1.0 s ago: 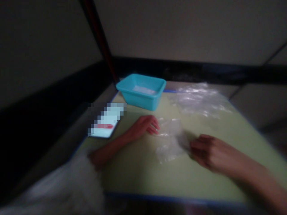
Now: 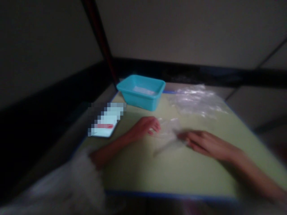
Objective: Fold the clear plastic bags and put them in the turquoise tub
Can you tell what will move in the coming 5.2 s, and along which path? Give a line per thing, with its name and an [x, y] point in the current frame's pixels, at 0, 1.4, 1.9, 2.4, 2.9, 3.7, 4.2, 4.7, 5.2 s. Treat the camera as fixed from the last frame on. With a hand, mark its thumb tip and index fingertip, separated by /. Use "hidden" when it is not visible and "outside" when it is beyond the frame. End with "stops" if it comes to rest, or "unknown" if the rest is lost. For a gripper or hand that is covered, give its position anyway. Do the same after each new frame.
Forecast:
clear plastic bag: [166, 134] [167, 126] [167, 126] [167, 127] [166, 128] [165, 127] [170, 127] stops
left hand: [159, 119]/[158, 128] [155, 128]/[154, 124] [156, 127]/[155, 125] [156, 137]/[156, 126] [155, 135]/[157, 125] [150, 134]/[155, 128] [182, 139]/[174, 122] [177, 138]/[168, 122] [171, 138]/[166, 122]
right hand: [188, 145]/[184, 145] [182, 123]/[185, 119] [182, 121]/[182, 119] [177, 127]/[177, 125] [173, 131]/[169, 120] [171, 136]/[169, 121] [172, 137]/[169, 119] [171, 136]/[170, 118] unknown

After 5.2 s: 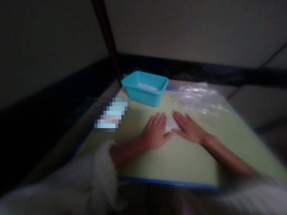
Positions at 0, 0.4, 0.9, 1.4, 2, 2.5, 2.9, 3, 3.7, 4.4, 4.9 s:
left hand: [172, 133]/[167, 118] [168, 133]/[164, 119] [167, 140]/[171, 136] [163, 133]/[159, 138] [150, 120]/[149, 124] [163, 135]/[165, 121] [164, 139]/[167, 123] [165, 139]/[168, 123] [165, 153]/[177, 137] [165, 152]/[176, 135] [167, 156]/[178, 137]

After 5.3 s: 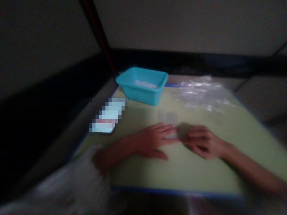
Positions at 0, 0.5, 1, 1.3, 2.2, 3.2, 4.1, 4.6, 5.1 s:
left hand: [169, 162]/[181, 142] [164, 136]/[169, 120] [163, 127]/[163, 112] [158, 134]/[162, 132] unknown
right hand: [190, 145]/[183, 148] [183, 148]/[178, 146] [181, 148]/[180, 149] [181, 143]/[183, 145] [181, 142]/[183, 146] [180, 141]/[182, 145] [179, 146]/[174, 143] [170, 156]/[163, 143] [171, 158]/[160, 144]

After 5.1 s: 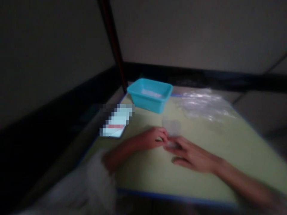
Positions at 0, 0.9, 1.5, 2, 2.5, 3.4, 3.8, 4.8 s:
left hand: [166, 144]/[167, 147] [166, 147]/[166, 147] [166, 147]/[167, 147] [168, 154]/[170, 141] [168, 141]/[169, 143] [166, 136]/[164, 122] [166, 135]/[164, 121] [169, 146]/[173, 129]
right hand: [175, 165]/[164, 150] [187, 150]/[184, 149] [185, 150]/[184, 152] [186, 146]/[181, 144] [184, 149]/[181, 144] [185, 130]/[187, 124] [173, 152]/[171, 130] [174, 156]/[174, 129]

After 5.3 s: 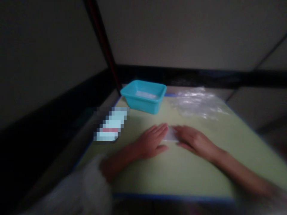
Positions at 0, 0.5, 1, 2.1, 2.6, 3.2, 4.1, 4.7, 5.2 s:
clear plastic bag: [170, 133] [171, 131] [175, 130] [175, 133] [172, 119] [172, 103] [168, 105] [170, 113] [169, 112]
turquoise plastic tub: [143, 96] [143, 96] [143, 96] [143, 96] [143, 96] [144, 96] [177, 117] stops
left hand: [167, 149]/[169, 130] [165, 141]/[169, 131] [166, 132]/[165, 134] [166, 136]/[169, 127] [156, 117]/[154, 113] [139, 98]/[138, 101] [155, 110]/[155, 111] stops
right hand: [178, 146]/[172, 136] [182, 137]/[178, 138] [185, 126]/[186, 126] [177, 132]/[175, 130] [175, 119]/[172, 116] [176, 100]/[174, 99] [179, 108]/[168, 104] [169, 125]/[160, 119] [165, 125]/[157, 117]

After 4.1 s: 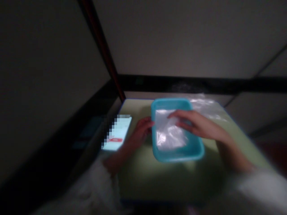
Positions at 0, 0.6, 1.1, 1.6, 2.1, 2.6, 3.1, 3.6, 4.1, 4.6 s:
right hand: [178, 124]/[168, 120] [169, 136]/[161, 130] [166, 136]/[158, 129] [164, 137]/[166, 140] [171, 143]/[168, 145] [176, 142]/[165, 145] [178, 139]/[169, 144] [177, 143]/[171, 148] [175, 145]/[172, 151] [178, 142]/[172, 148]

